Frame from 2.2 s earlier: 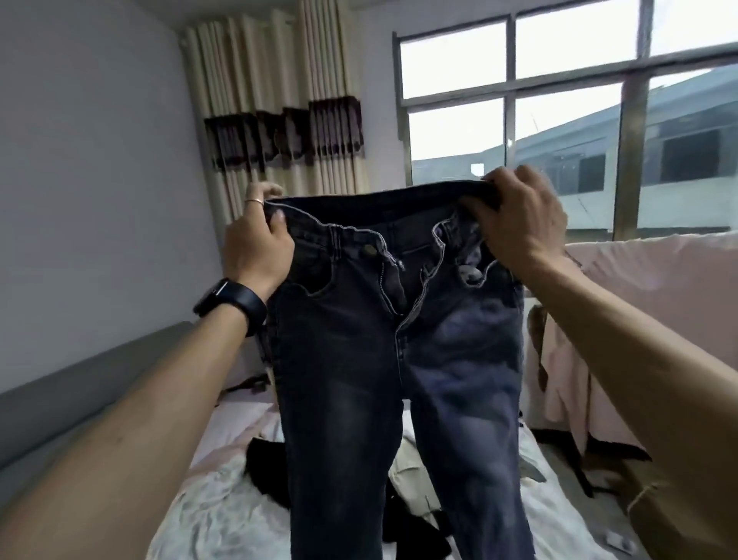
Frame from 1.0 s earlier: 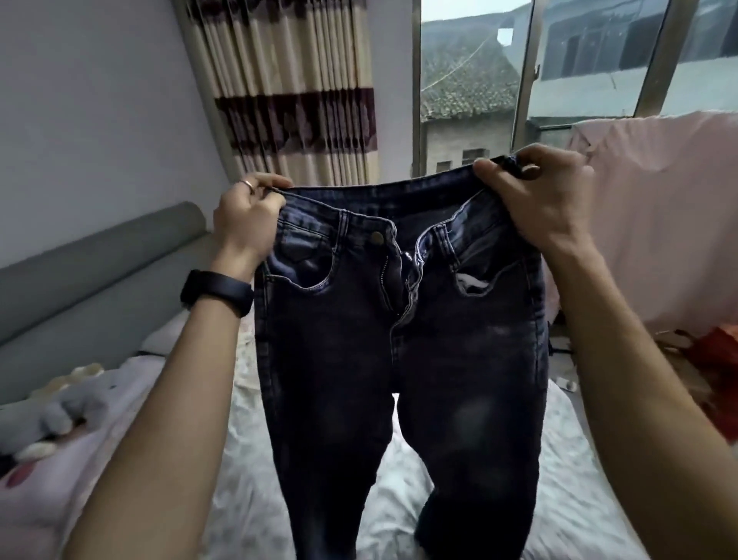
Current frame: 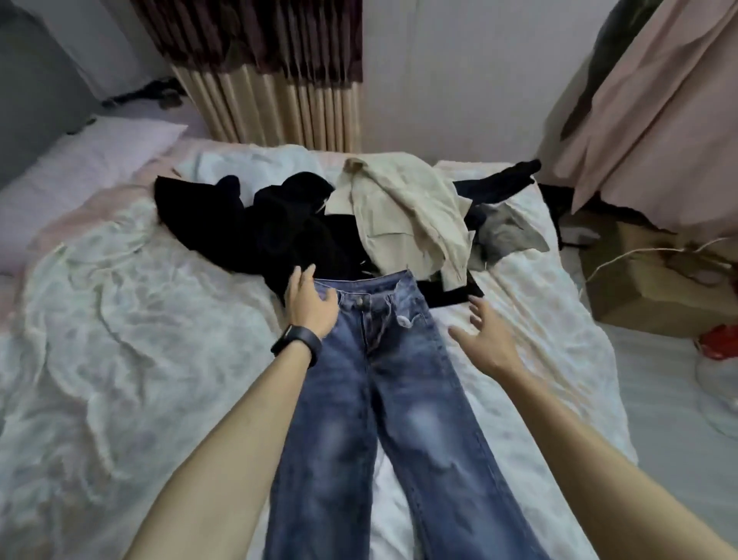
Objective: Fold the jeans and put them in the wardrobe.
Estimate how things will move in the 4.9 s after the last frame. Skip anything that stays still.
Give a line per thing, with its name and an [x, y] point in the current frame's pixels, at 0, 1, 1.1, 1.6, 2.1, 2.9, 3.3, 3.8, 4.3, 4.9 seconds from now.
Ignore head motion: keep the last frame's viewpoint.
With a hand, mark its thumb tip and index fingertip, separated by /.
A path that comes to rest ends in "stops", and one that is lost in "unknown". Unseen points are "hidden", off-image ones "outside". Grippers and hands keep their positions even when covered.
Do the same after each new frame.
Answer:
blue jeans: [381, 398] [422, 465] [424, 481] [423, 488] [357, 484] outside [352, 558] [393, 475] stops
left hand: [331, 290]/[314, 270] outside outside outside outside outside outside outside outside [468, 535]/[446, 517]
right hand: [447, 330]/[466, 304] outside outside outside outside outside outside outside outside [484, 498]/[488, 485]

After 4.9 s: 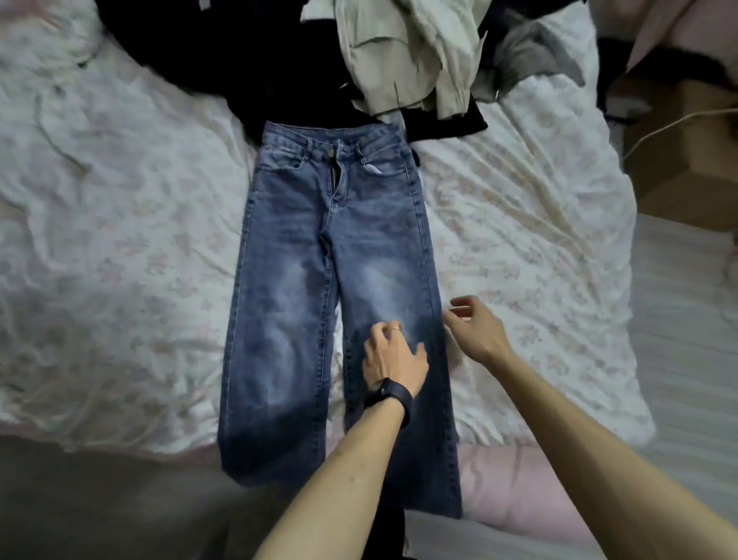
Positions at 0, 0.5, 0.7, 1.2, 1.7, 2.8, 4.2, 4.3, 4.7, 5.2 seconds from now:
blue jeans: [346, 289] [348, 272] [351, 278] [295, 311] [269, 304] [289, 219] [296, 276] [297, 279] [293, 318] [291, 315]
left hand: [420, 342]/[401, 329] [443, 338]/[410, 317] [424, 348]/[406, 334] [252, 366]/[255, 368] [232, 322]/[231, 317] [261, 125]/[255, 128] [289, 376]/[262, 372] [305, 408]/[280, 426] [232, 493]/[232, 491] [238, 480]/[235, 483]
right hand: [443, 311]/[451, 304] [418, 254]/[431, 259] [409, 251]/[419, 242] [279, 244]/[293, 210] [276, 288]/[282, 270] [319, 123]/[327, 136] [321, 429]/[344, 421] [332, 471]/[341, 459] outside/[283, 557] [305, 474]/[312, 481]

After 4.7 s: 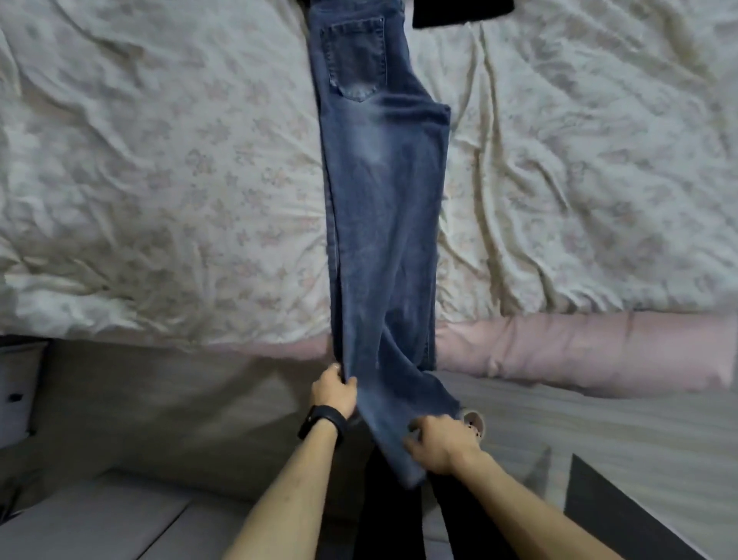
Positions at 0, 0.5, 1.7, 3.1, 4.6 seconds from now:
blue jeans: [386, 214] [384, 206] [385, 228] [410, 334] [426, 354]
left hand: [355, 379]/[352, 378] [354, 369]/[350, 373] [362, 436]/[354, 419] outside outside
right hand: [406, 434]/[409, 427] [416, 360]/[423, 365] [449, 455]/[439, 419] outside outside

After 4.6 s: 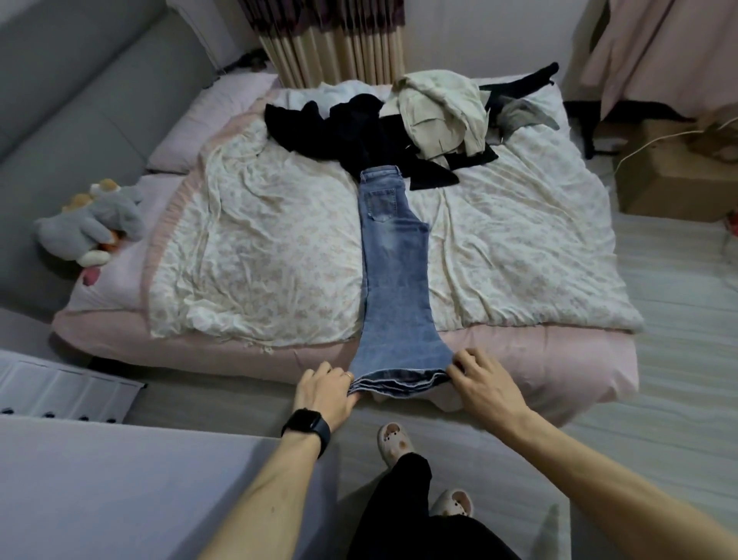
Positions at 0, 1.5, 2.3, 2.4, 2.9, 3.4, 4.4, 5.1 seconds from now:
blue jeans: [397, 283] [390, 229] [395, 249] [395, 249] [393, 248] [397, 240] [403, 242] [398, 246]
left hand: [358, 388]/[349, 381] [356, 176]/[355, 176] [379, 203]/[374, 190] [379, 213]/[373, 200] [376, 291]/[370, 301] [373, 283]/[367, 284] [369, 208]/[366, 217] [393, 230]/[390, 218]
right hand: [471, 399]/[462, 380] [411, 170]/[411, 168] [398, 202]/[408, 193] [399, 213]/[412, 202] [419, 286]/[431, 294] [430, 269]/[437, 278] [419, 207]/[425, 215] [400, 230]/[403, 217]

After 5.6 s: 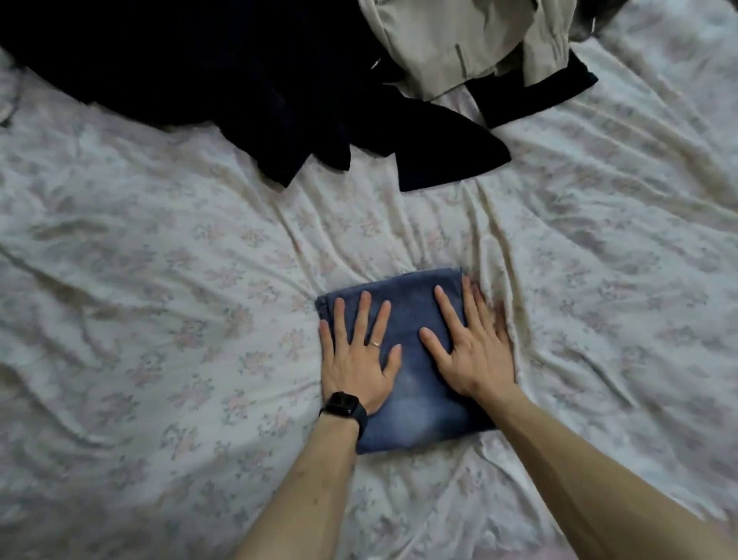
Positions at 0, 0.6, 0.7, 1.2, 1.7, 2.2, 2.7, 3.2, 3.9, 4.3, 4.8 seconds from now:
blue jeans: [409, 364] [427, 365] [424, 364] [453, 374] [450, 385] hidden hidden hidden hidden hidden hidden
left hand: [394, 346]/[379, 303] [408, 299]/[391, 287] [413, 300]/[394, 290] [394, 374]/[377, 359] [375, 406]/[351, 337] unknown
right hand: [427, 329]/[443, 286] [442, 427]/[458, 435] [453, 406]/[475, 406] [516, 365]/[543, 314] [536, 405]/[545, 330] unknown

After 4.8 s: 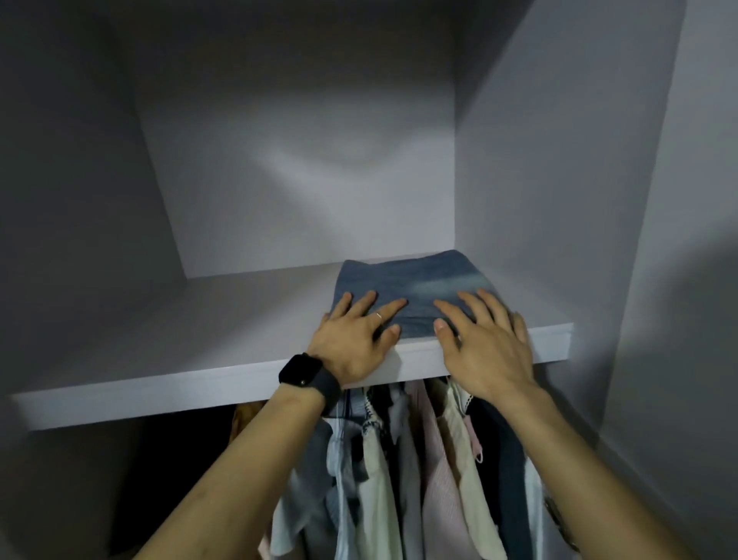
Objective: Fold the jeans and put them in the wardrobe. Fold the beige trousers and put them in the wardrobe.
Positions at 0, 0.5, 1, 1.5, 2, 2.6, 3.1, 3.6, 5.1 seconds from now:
blue jeans: [413, 292] [415, 265] [417, 246] [412, 238] [390, 262] hidden hidden hidden hidden
left hand: [398, 326]/[401, 294] [401, 302]/[417, 275] [406, 280]/[420, 257] [407, 281]/[418, 254] [632, 391]/[665, 366] unknown
right hand: [443, 318]/[440, 296] [452, 283]/[446, 273] [447, 273]/[444, 260] [454, 276]/[454, 249] [733, 484]/[734, 426] unknown

